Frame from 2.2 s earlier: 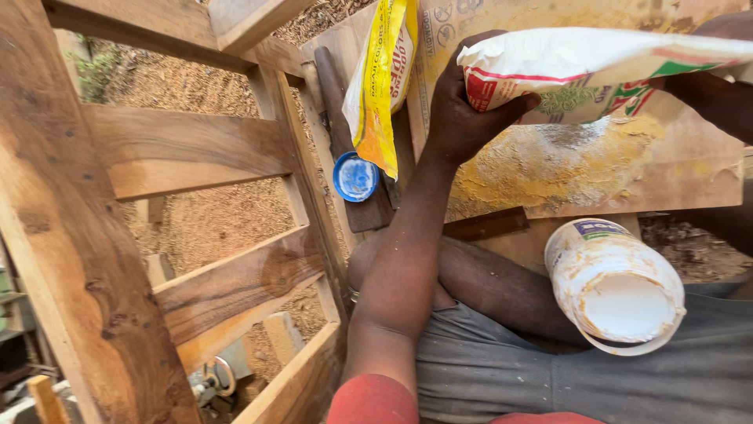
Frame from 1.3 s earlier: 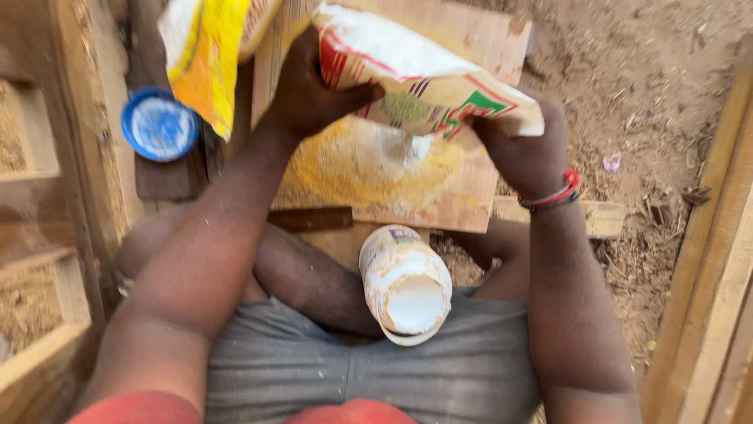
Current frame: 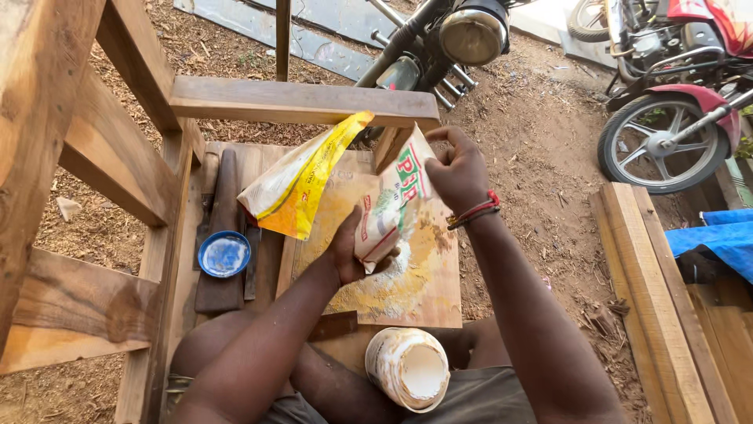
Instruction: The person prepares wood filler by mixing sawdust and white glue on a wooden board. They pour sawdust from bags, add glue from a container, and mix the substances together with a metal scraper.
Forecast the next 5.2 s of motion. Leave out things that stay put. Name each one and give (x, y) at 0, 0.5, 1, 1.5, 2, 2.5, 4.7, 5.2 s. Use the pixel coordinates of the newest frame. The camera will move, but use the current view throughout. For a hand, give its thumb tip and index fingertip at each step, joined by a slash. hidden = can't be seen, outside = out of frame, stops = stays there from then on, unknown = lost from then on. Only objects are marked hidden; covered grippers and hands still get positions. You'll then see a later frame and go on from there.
white powder bag with red and green print: (392, 200) (410, 210) (462, 215) (457, 215) (403, 254) (379, 251) (235, 188) (219, 190)
yellow and red oxide bag: (301, 179) (301, 179) (301, 179) (301, 179) (301, 179) (301, 179) hidden (466, 283)
left hand: (356, 201)/(392, 220) (371, 200)/(407, 219) (367, 217)/(369, 223) (395, 268)/(387, 220) (395, 256)/(390, 239) (386, 245)/(384, 231) (217, 195)/(183, 186) (193, 195)/(135, 179)
right hand: (433, 162)/(429, 140) (455, 188)/(447, 181) (503, 214)/(501, 200) (484, 205)/(483, 191) (428, 221)/(420, 213) (371, 178)/(372, 136) unknown

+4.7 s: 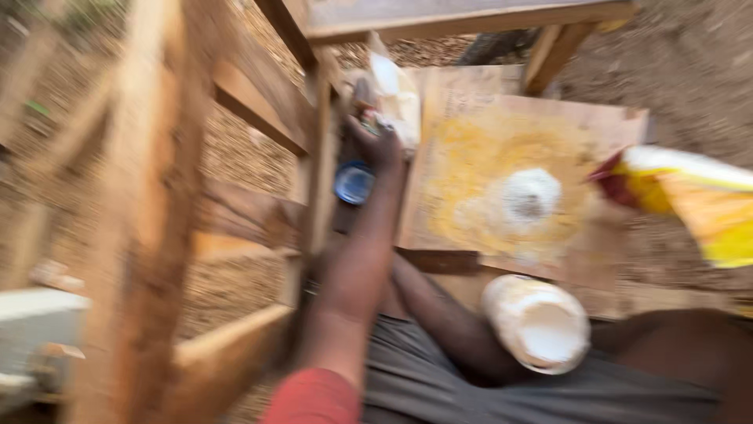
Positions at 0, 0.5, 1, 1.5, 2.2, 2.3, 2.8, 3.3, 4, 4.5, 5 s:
yellow and red oxide bag: hidden (670, 208) (612, 141) (614, 101) (578, 125) (580, 129) (621, 96) (591, 112) (694, 155) (680, 150) (630, 56)
left hand: (373, 114)/(346, 105) (358, 108)/(317, 91) (485, 136)/(529, 149) (494, 143)/(532, 137) (455, 100)/(500, 94) (451, 96)/(490, 90) (449, 86)/(469, 74) (435, 100)/(455, 97) (455, 111)/(461, 124) (478, 126)/(534, 143) (488, 157)/(519, 117)

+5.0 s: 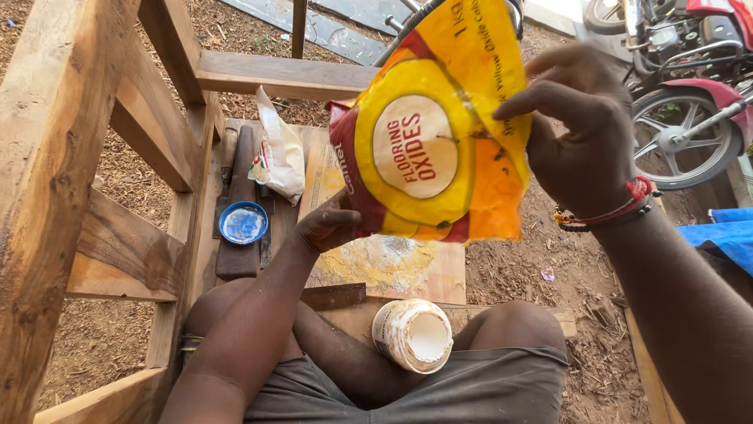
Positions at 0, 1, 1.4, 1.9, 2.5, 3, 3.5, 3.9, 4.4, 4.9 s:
yellow and red oxide bag: (426, 135) (382, 157) (369, 168) (378, 183) (383, 178) (400, 175) (405, 170) (404, 165) (411, 170) (410, 175)
left hand: (355, 213)/(378, 182) (334, 209)/(316, 170) (339, 217)/(316, 173) (340, 223)/(316, 177) (353, 225)/(332, 178) (368, 222)/(349, 174) (379, 215)/(365, 170) (383, 203)/(367, 169) (387, 204)/(375, 175) (388, 201)/(369, 183)
right hand: (514, 111)/(503, 111) (482, 200)/(488, 175) (455, 198)/(457, 184) (445, 198)/(444, 193) (430, 200)/(430, 196) (426, 201)/(423, 196) (424, 201)/(422, 197) (423, 199)/(421, 194) (423, 202)/(419, 199) (424, 197)/(423, 194)

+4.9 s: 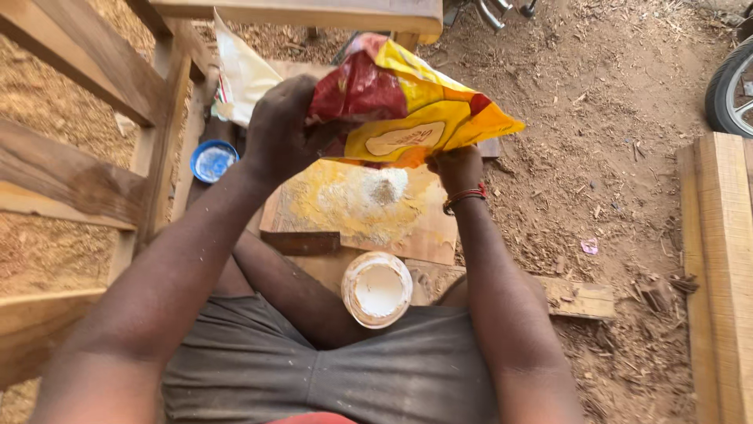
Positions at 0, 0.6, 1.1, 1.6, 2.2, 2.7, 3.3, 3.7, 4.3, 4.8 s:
yellow and red oxide bag: (402, 108) (410, 115) (402, 116) (395, 118) (400, 113) (404, 117) (399, 125) (401, 125) stops
left hand: (350, 122)/(326, 98) (355, 130)/(331, 101) (339, 123)/(322, 97) (325, 117)/(320, 98) (326, 120)/(319, 100) (347, 107)/(314, 96) (335, 113)/(307, 97) (338, 112)/(311, 100) (341, 116)/(317, 107) (330, 109)/(314, 104)
right hand: (433, 143)/(433, 140) (438, 153)/(441, 148) (429, 155)/(445, 135) (434, 150)/(438, 145) (436, 144)/(432, 145) (439, 164)/(437, 165) (448, 173)/(444, 170) (444, 173)/(443, 170) (452, 170)/(455, 164) (451, 168)/(453, 165)

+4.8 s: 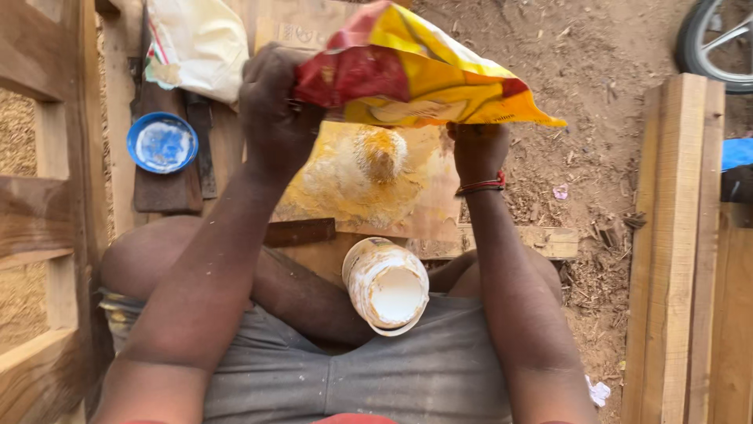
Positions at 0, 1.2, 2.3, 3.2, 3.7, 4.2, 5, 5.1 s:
yellow and red oxide bag: (418, 77) (421, 89) (424, 92) (411, 93) (405, 85) (402, 80) (398, 88) (406, 88)
left hand: (338, 75)/(313, 66) (342, 82)/(326, 72) (312, 80)/(309, 59) (291, 77)/(291, 69) (299, 70)/(296, 74) (297, 66)/(294, 70) (295, 69)/(291, 75) (284, 75)/(290, 69)
right hand: (453, 117)/(455, 112) (455, 127)/(464, 114) (440, 122)/(449, 107) (444, 128)/(452, 114) (440, 125)/(443, 117) (444, 121)/(440, 116) (428, 133)/(435, 120) (438, 123)/(433, 122)

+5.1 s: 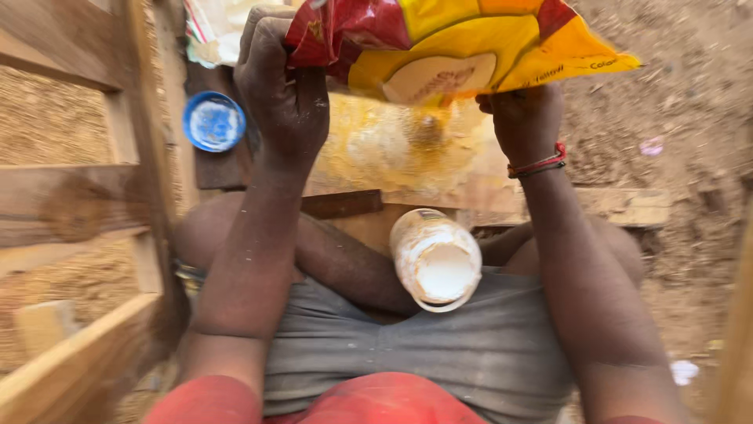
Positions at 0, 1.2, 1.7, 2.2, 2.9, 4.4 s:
yellow and red oxide bag: (453, 45) (465, 54) (462, 42) (440, 34) (434, 39) (461, 35)
left hand: (310, 46)/(313, 40) (334, 49)/(332, 47) (335, 48)/(333, 50) (326, 38)/(316, 50) (302, 41)/(304, 45) (320, 36)/(321, 40)
right hand: (495, 82)/(488, 82) (511, 89)/(511, 85) (507, 86)/(504, 84) (489, 89)/(488, 87) (491, 92)/(485, 94) (506, 95)/(499, 96)

